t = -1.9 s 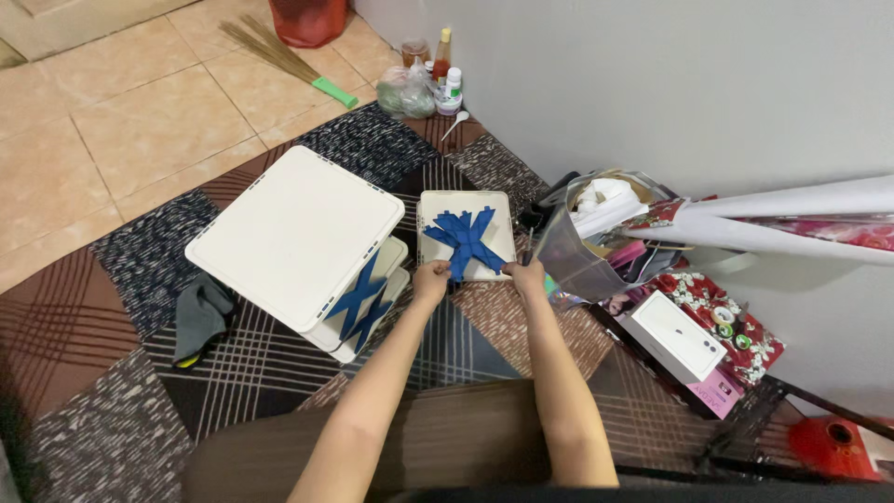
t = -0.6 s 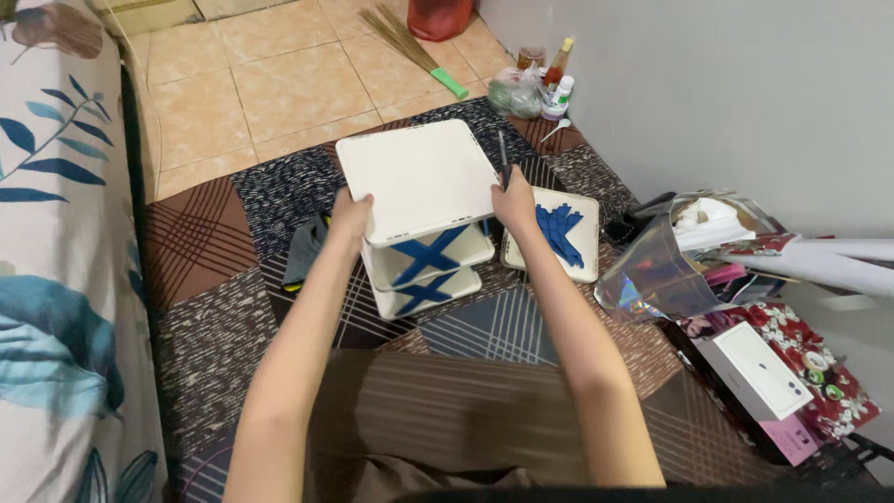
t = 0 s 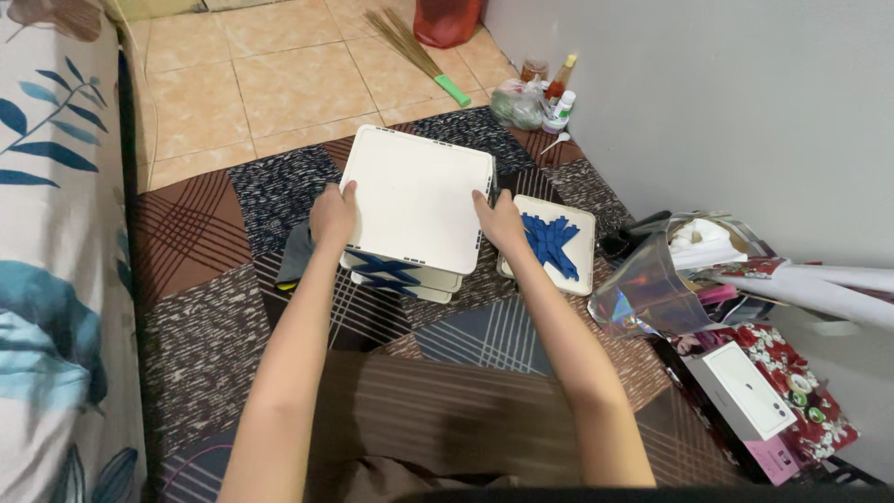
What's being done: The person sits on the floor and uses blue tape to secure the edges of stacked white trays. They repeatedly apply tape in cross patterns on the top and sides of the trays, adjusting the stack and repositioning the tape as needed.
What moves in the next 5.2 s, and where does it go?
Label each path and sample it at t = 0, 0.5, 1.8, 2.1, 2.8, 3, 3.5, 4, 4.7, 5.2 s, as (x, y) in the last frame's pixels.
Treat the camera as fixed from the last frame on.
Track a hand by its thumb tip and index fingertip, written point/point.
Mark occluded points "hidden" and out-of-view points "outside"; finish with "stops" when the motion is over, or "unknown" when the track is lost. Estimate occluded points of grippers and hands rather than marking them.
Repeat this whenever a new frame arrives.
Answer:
white tiered tray rack with blue cross braces: (416, 210) (400, 243) (395, 263) (419, 230) (451, 209) (441, 207) (436, 206) (407, 194) (356, 201) (363, 197)
small black-handled knife: (493, 186) (478, 172) (447, 187) (482, 165) (524, 168) (512, 185) (506, 199) (499, 214) (389, 196) (394, 188)
left hand: (352, 182)/(339, 197) (332, 236)/(324, 247) (364, 195)/(323, 194) (310, 202)/(290, 194) (416, 203)/(380, 181) (393, 190)/(368, 163) (503, 277)/(496, 209) (453, 222)/(448, 173) (342, 214)/(349, 164) (369, 220)/(369, 160)
right hand: (474, 190)/(494, 199) (460, 183)/(482, 186) (423, 202)/(450, 194) (457, 171)/(483, 171) (509, 158)/(533, 182) (492, 179)/(498, 187) (514, 185)/(499, 212) (495, 219)/(501, 212) (393, 209)/(387, 180) (396, 205)/(397, 182)

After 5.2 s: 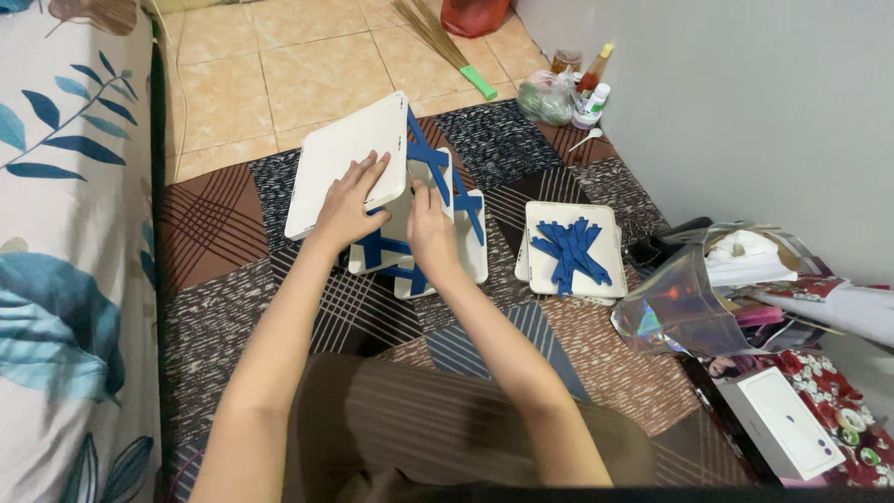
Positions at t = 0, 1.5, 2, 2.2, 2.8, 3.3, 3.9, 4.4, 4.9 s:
white tiered tray rack with blue cross braces: (383, 193) (399, 195) (402, 197) (401, 200) (404, 204) (381, 197) (403, 204) (393, 207) (385, 207)
small black-handled knife: (412, 186) (472, 199) (467, 193) (466, 192) (464, 185) (462, 180) (464, 205) (435, 206) (413, 202)
left hand: (387, 217)/(388, 156) (420, 230)/(429, 171) (422, 232)/(430, 173) (427, 232)/(433, 173) (390, 237)/(414, 182) (348, 219)/(349, 192) (361, 186)/(349, 148) (369, 206)/(376, 171) (345, 204)/(357, 174)
right hand: (414, 203)/(416, 179) (470, 204)/(468, 186) (469, 209)/(465, 188) (468, 205)/(465, 187) (500, 220)/(509, 201) (462, 185)/(466, 175) (462, 210)/(456, 197) (432, 213)/(427, 201) (408, 206)/(405, 196)

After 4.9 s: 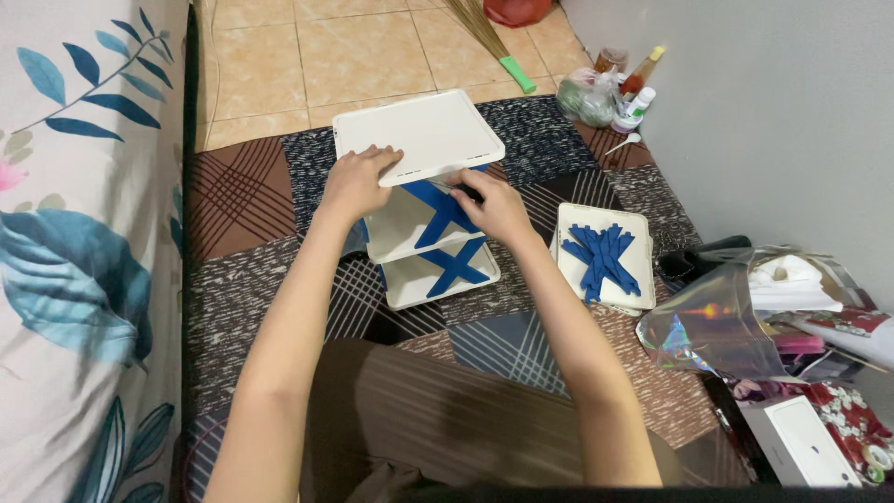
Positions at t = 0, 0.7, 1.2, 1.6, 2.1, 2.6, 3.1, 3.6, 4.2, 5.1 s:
white tiered tray rack with blue cross braces: (423, 190) (424, 194) (422, 192) (425, 197) (426, 196) (434, 200) (439, 206) (434, 207) (437, 211) (440, 198)
small black-handled knife: (458, 189) (460, 188) (450, 190) (469, 208) (456, 196) hidden hidden hidden (479, 221) (519, 229)
left hand: (384, 183)/(399, 154) (389, 192)/(402, 158) (391, 191)/(402, 161) (390, 195)/(405, 161) (399, 200)/(410, 165) (408, 211)/(420, 179) (411, 213)/(428, 180) (418, 198)/(429, 179) (401, 210)/(423, 184) (422, 229)/(446, 171)
right hand: (453, 193)/(450, 182) (454, 191)/(454, 186) (455, 192)/(453, 189) (457, 211)/(457, 206) (458, 198)/(457, 196) (457, 210)/(455, 212) (444, 212)/(455, 214) (467, 208)/(463, 207) (470, 229)/(468, 220) (522, 243)/(523, 229)

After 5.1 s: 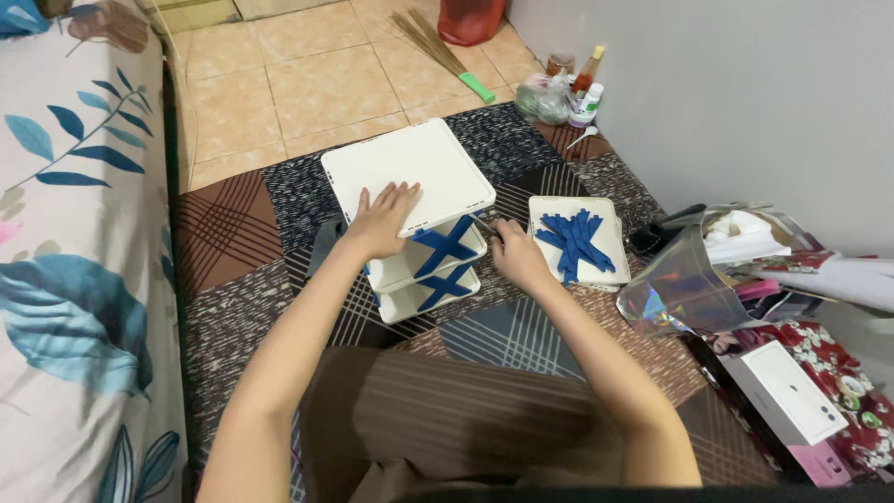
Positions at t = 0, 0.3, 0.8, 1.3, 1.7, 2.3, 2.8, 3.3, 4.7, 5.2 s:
white tiered tray rack with blue cross braces: (413, 210) (428, 205) (435, 211) (425, 206) (423, 205) (425, 207) (422, 213) (433, 217) (451, 192) (447, 194)
small black-handled knife: (489, 228) (510, 199) (512, 218) (493, 217) (495, 215) (499, 194) (516, 193) (534, 191) (534, 246) (526, 235)
left hand: (401, 239)/(416, 184) (456, 224)/(449, 178) (512, 186)/(503, 152) (506, 177)/(491, 153) (504, 175)/(490, 152) (507, 172)/(489, 153) (500, 179)/(491, 153) (513, 179)/(504, 161) (457, 239)/(454, 236) (471, 246)/(468, 255)
right hand: (493, 239)/(493, 227) (502, 204)/(508, 194) (508, 219)/(511, 216) (490, 217)/(493, 212) (493, 217)/(496, 212) (498, 202)/(502, 206) (509, 192)/(507, 200) (538, 196)/(542, 198) (530, 253)/(533, 247) (518, 239)/(519, 235)

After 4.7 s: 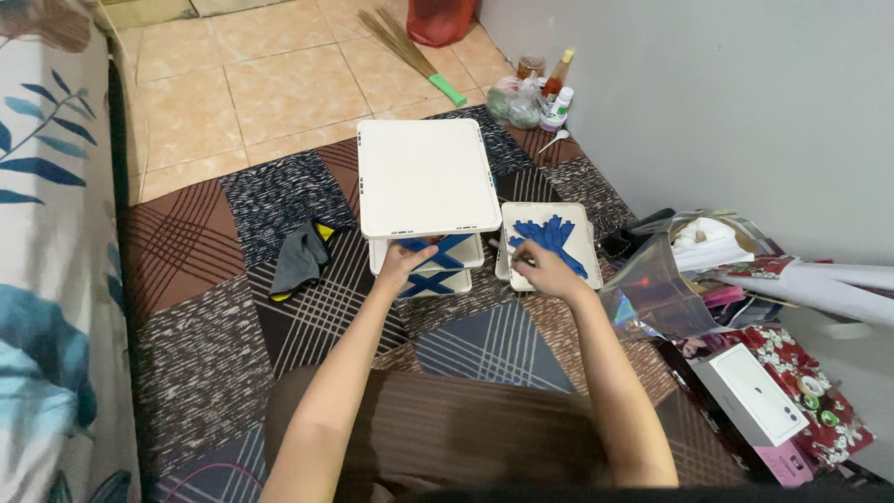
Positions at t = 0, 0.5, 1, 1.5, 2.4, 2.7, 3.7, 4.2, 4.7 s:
small black-handled knife: (513, 254) (505, 244) (499, 244) (499, 243) (469, 235) (509, 241) (494, 232) (502, 240) (504, 238)
left hand: (434, 248)/(430, 244) (448, 254)/(445, 263) (447, 252)/(441, 263) (447, 251)/(438, 264) (447, 249)/(444, 258) stops
right hand: (509, 262)/(512, 256) (497, 248)/(497, 244) (491, 246)/(492, 245) (492, 245)/(494, 244) (477, 236)/(489, 237) (502, 242)/(513, 241) (484, 238)/(502, 229) (492, 242)/(512, 237) (496, 241)/(516, 239)

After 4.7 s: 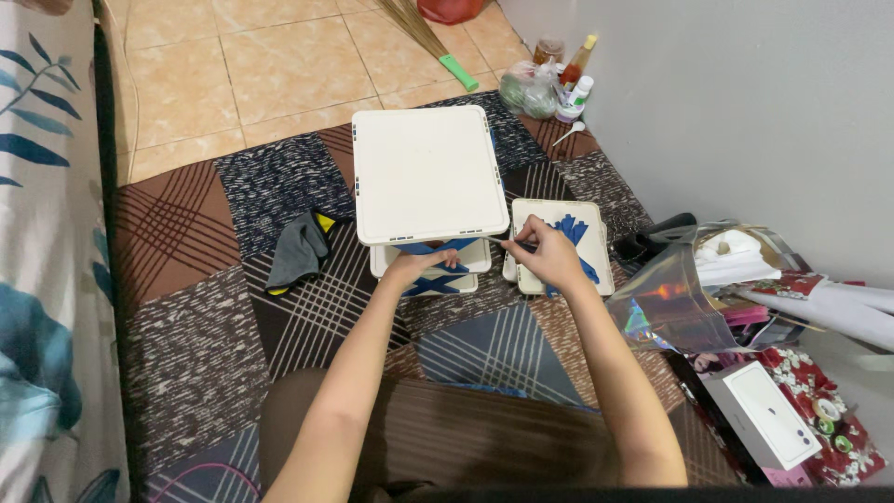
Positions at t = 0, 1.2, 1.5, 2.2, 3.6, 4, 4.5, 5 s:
small black-handled knife: (513, 242) hidden hidden (511, 244) (490, 235) (448, 250) (447, 251) (440, 251)
left hand: (457, 251)/(452, 263) (462, 249)/(453, 266) (457, 249)/(448, 266) (455, 249)/(450, 262) (448, 259)/(439, 260) (436, 252)/(433, 249) (433, 248)/(436, 244) (438, 250)/(441, 246)
right hand: (504, 245)/(525, 242) (490, 218)/(488, 213) (475, 227)/(473, 225) (501, 245)/(523, 242) (498, 235)/(506, 222) (443, 254)/(462, 247) (439, 253)/(458, 249) (430, 252)/(450, 247)

